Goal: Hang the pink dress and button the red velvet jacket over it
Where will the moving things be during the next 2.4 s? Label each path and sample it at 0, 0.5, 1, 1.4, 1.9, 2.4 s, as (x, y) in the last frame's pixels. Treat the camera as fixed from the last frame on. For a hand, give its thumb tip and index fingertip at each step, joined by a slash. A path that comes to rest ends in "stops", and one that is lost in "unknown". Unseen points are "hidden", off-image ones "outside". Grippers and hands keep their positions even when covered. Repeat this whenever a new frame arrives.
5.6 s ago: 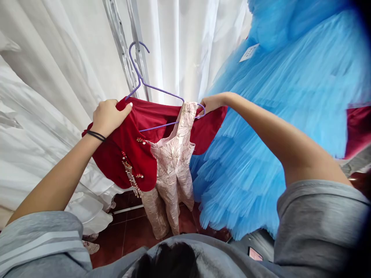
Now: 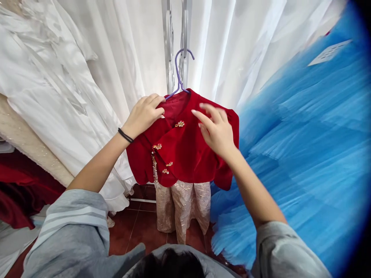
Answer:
left hand: (162, 113)/(165, 113) (156, 101)/(153, 109) (167, 129)/(168, 129) (171, 127)/(168, 126) (175, 124)/(176, 120) (178, 158)/(175, 140)
right hand: (197, 127)/(191, 118) (205, 93)/(204, 100) (178, 150)/(183, 138) (181, 150)/(190, 139) (156, 157)/(159, 144) (177, 189)/(173, 180)

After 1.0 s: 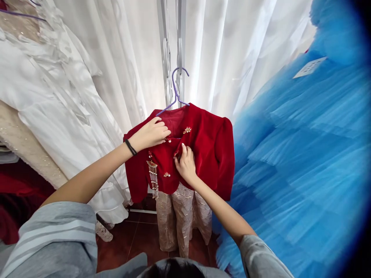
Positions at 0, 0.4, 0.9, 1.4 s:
left hand: (166, 137)/(167, 137) (169, 136)/(166, 135) (173, 133)/(174, 129) (176, 166)/(173, 148)
right hand: (177, 158)/(181, 146) (180, 158)/(188, 147) (155, 165)/(158, 153) (176, 198)/(173, 188)

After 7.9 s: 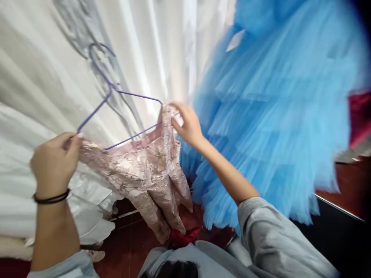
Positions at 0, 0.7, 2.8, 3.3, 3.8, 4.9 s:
pink brocade dress: (148, 176) (147, 181) (167, 223) (154, 216) (134, 205) (137, 185)
purple hanger: (119, 100) (93, 103) (93, 103) (93, 103) (93, 103) (109, 102)
right hand: (171, 122)/(166, 110) (162, 121)/(160, 120) unknown

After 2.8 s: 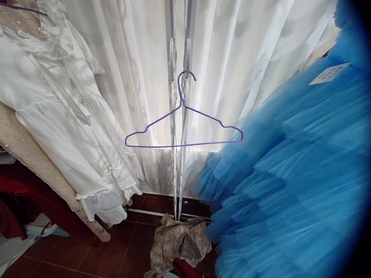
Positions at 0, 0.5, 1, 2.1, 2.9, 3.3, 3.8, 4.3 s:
pink brocade dress: (180, 243) (173, 229) (163, 209) (175, 192) (196, 180) (191, 185) (187, 183) (181, 183)

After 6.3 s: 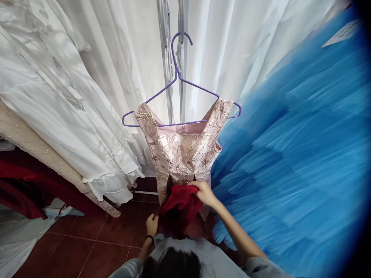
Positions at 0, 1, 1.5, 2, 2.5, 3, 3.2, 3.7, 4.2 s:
red velvet jacket: (181, 208) (117, 210) (82, 173) (123, 128) (156, 138) (148, 140) (154, 140) (152, 142) (150, 145)
left hand: (161, 209)/(161, 216) (105, 168)/(100, 160) (55, 160)/(55, 163) (108, 88)/(108, 94) (147, 109)/(145, 109) (148, 110)/(145, 115) (146, 112)/(141, 119) (145, 117)/(143, 115) (145, 107)/(142, 116)
right hand: (195, 190)/(185, 188) (125, 190)/(124, 163) (100, 122)/(93, 125) (138, 76)/(142, 72) (145, 86)/(161, 81) (156, 107)/(170, 109) (160, 103)/(175, 111) (155, 106)/(165, 108) (164, 105)/(173, 112)

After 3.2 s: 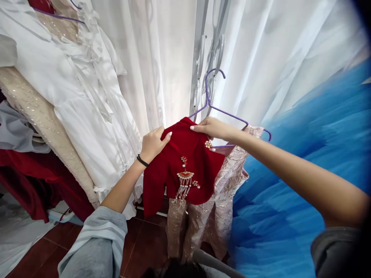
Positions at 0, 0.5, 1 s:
right hand: (187, 126)/(201, 135) (182, 128)/(191, 131) (191, 128)/(198, 135)

